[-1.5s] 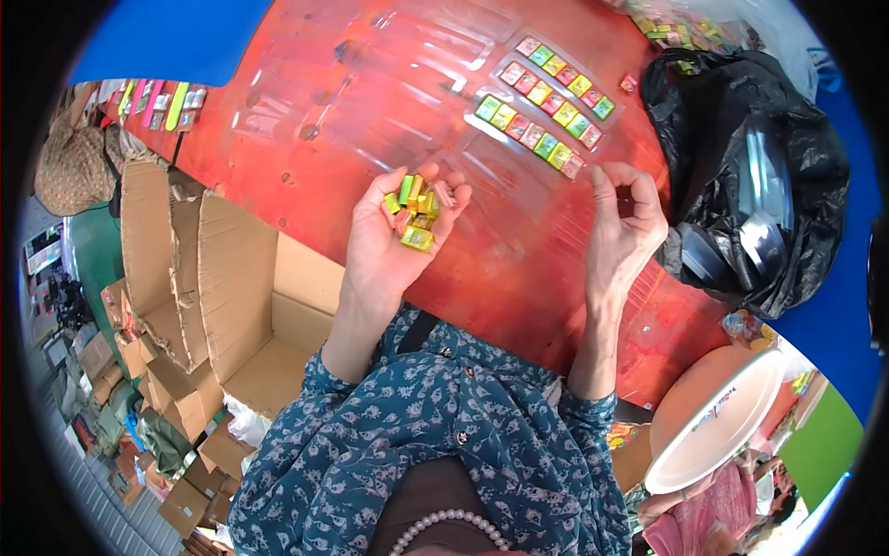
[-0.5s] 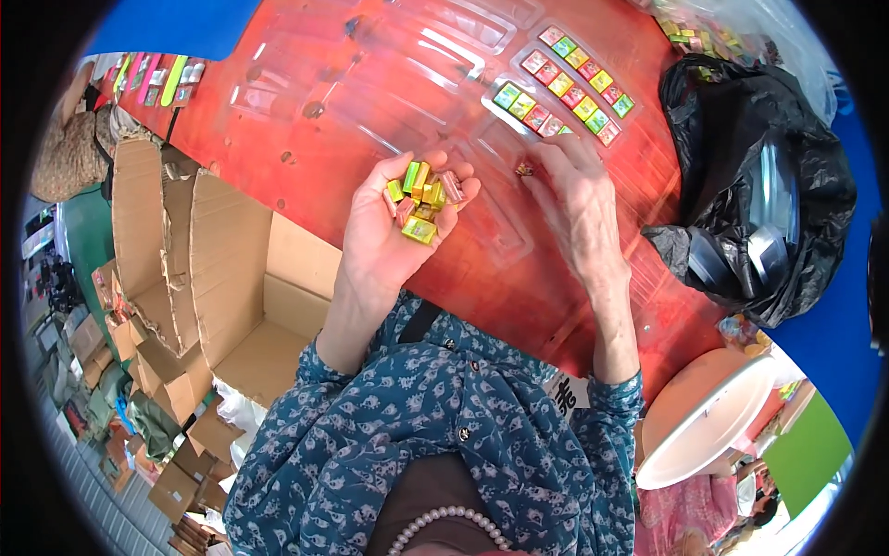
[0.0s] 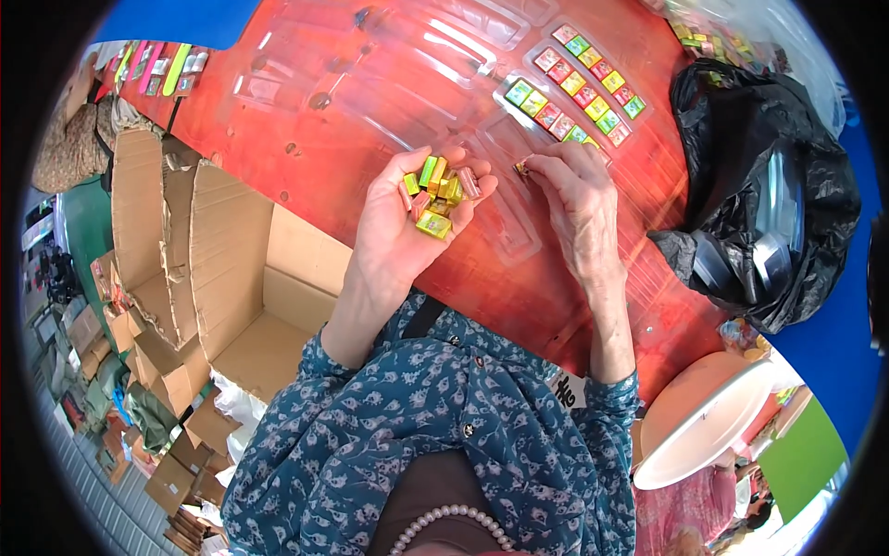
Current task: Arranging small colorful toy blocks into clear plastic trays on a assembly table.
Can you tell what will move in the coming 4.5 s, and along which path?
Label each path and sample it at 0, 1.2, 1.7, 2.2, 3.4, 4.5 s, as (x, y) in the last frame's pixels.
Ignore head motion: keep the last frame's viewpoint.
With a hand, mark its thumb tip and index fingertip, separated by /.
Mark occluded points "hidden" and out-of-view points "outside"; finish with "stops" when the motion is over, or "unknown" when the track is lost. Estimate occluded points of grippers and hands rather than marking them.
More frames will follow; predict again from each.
handful of colorful blocks: (435, 195) hidden (460, 192) (467, 192) (445, 180) (445, 171)
pink block: (468, 182) (540, 178) (539, 182) (533, 170) (527, 178) (527, 178)
right hand: (542, 180)/(537, 164) (554, 184)/(564, 178) (551, 191)/(560, 180) (540, 202)/(555, 183) (555, 219)/(559, 194) (524, 160)/(521, 135)

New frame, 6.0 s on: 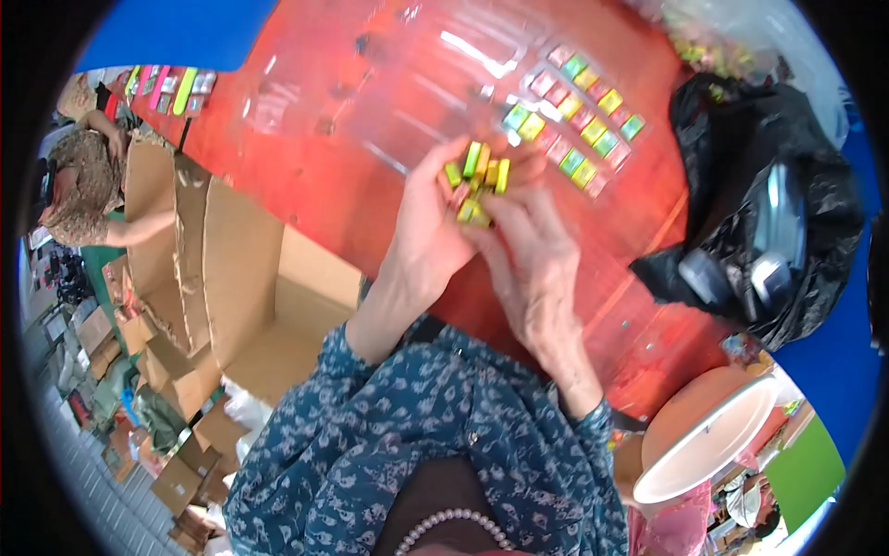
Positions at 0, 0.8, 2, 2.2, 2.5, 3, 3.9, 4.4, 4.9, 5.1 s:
handful of colorful blocks: (474, 181) hidden hidden hidden hidden hidden hidden hidden hidden outside

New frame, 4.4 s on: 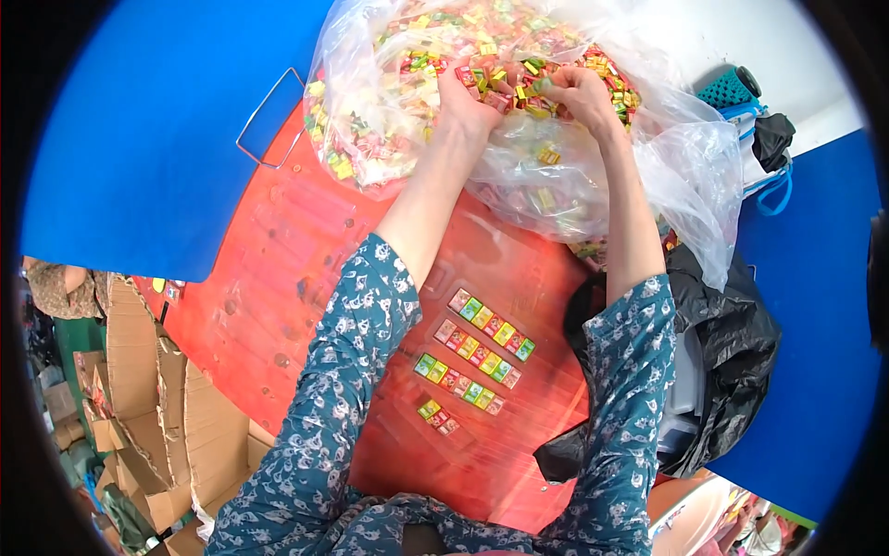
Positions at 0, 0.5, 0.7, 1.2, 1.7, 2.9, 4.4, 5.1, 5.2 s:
handful of colorful blocks: (486, 83) (497, 114) (473, 172) (396, 372) (349, 514) (360, 506) stops
pink block: hidden hidden hidden hidden (437, 511) hidden (400, 487) hidden hidden
left hand: (459, 57)/(485, 58) (479, 90)/(501, 91) (471, 116)/(487, 117) (400, 253)/(422, 267) (339, 489)/(358, 499) (353, 482)/(372, 490) (346, 476)/(372, 484) (346, 493)/(357, 485) (345, 488)/(355, 487)
right hand: (544, 82)/(547, 85) (523, 116)/(528, 116) (520, 146)/(527, 150) (500, 244)/(499, 243) (428, 498)/(426, 500) (440, 503)/(436, 501) (404, 482)/(399, 474) (358, 507)/(354, 499) (359, 508)/(355, 500)

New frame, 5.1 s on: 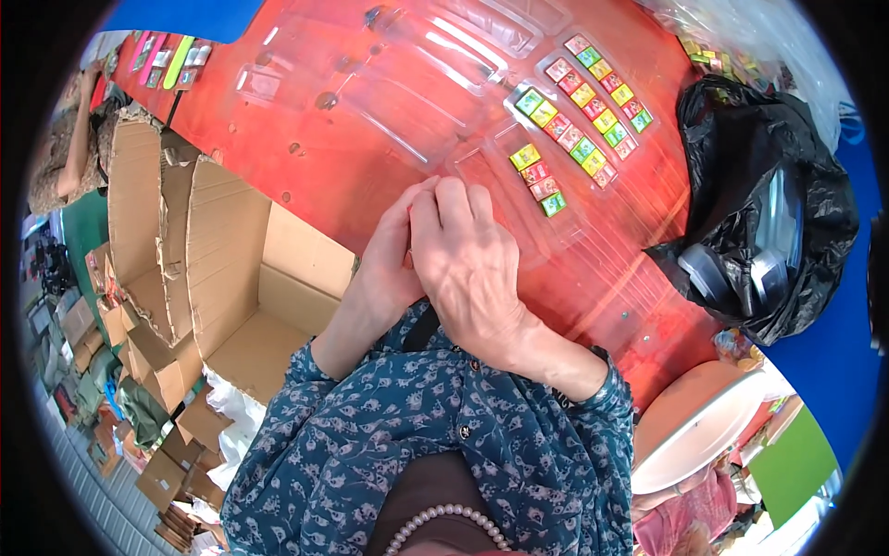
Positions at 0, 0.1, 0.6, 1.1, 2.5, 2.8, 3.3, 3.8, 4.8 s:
handful of colorful blocks: (430, 246) (431, 247) (435, 252) (433, 238) (446, 241) stops
pink block: hidden hidden hidden hidden hidden hidden (589, 230) (571, 227) (573, 243)
red block: (410, 216) (411, 214) (459, 179) (503, 149) (529, 158) (529, 158) (529, 158) (529, 158) (534, 171)
left hand: (416, 198)/(443, 179) (413, 194)/(437, 185) (421, 184)/(451, 195) (421, 179)/(464, 198) (432, 185)/(479, 202) (441, 180)/(486, 198) (441, 180)/(486, 199) unknown
right hand: (434, 234)/(432, 208) (438, 235)/(433, 212) (449, 211)/(455, 199) (515, 147)/(524, 145) (577, 209)/(577, 200) (574, 222)/(580, 211) (591, 234)/(594, 215) (577, 233)/(585, 221) (566, 186)/(540, 157)

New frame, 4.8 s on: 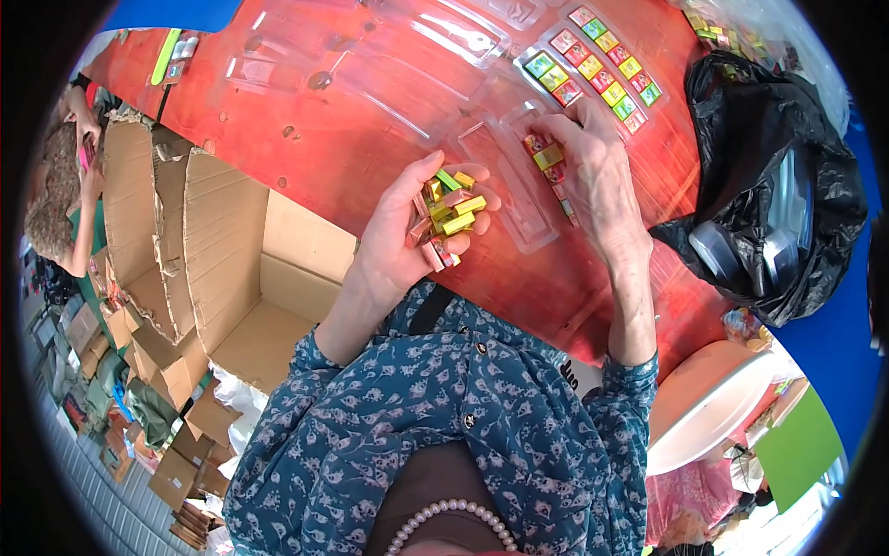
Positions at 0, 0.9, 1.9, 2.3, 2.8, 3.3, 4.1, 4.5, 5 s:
handful of colorful blocks: (446, 214) (446, 209) (458, 207) (472, 229) (524, 310) (496, 329) (481, 269) (476, 269) (440, 258)
yellow block: hidden hidden hidden hidden (553, 296) (541, 320) (556, 294) (561, 277) (552, 251)
clear plastic tray: (553, 170) (553, 170) (553, 170) (584, 174) (577, 163) stops
clear plastic tray: (507, 188) (507, 188) (507, 188) (515, 182) (540, 197) (524, 189) stops
left hand: (428, 152)/(482, 173) (426, 147)/(479, 167) (438, 145)/(493, 166) (455, 163)/(506, 184) (513, 251)/(562, 269) (500, 286)/(537, 293) (472, 216)/(517, 228) (458, 211)/(509, 225) (417, 204)/(473, 209)
right hand: (571, 154)/(541, 122) (562, 120)/(555, 100) (591, 188)/(605, 167) (577, 240)/(589, 209) (599, 318)/(613, 297) (569, 329)/(575, 319) (562, 259)/(570, 249) (563, 281)/(575, 265) (491, 324)/(479, 298)

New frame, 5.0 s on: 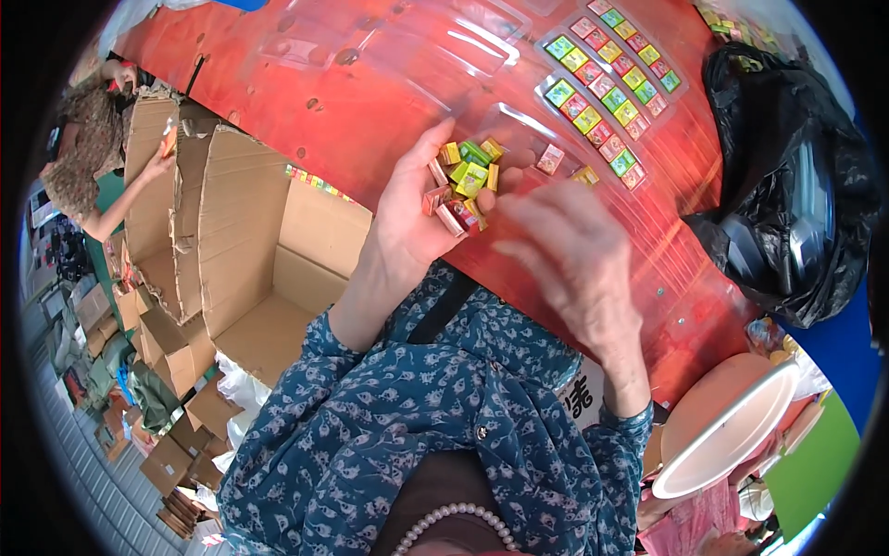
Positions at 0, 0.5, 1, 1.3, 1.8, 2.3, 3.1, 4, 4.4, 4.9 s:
handful of colorful blocks: (464, 182) (484, 183) (487, 187) (482, 189) (495, 197) (492, 194) (506, 189) (508, 188) (503, 191) (496, 201)
red block: hidden (484, 223) (493, 206) (573, 165) (584, 166) (571, 166) (575, 165) (571, 165) (560, 163) (566, 160)
left hand: (443, 123)/(502, 129) (456, 137)/(514, 131) (461, 138)/(516, 137) (460, 139)/(511, 141) (472, 145)/(519, 158) (471, 142)/(517, 156) (484, 137)/(530, 152) (486, 139)/(535, 154) (482, 141)/(531, 156) (479, 149)/(523, 161)
right hand: (521, 247)/(510, 204) (497, 236)/(492, 208) (505, 219)/(509, 190) (591, 170)/(583, 158) (600, 167)/(604, 148) (586, 168)/(594, 160) (601, 184)/(608, 167) (609, 192)/(614, 174) (584, 196)/(589, 176) (531, 200)/(536, 166)

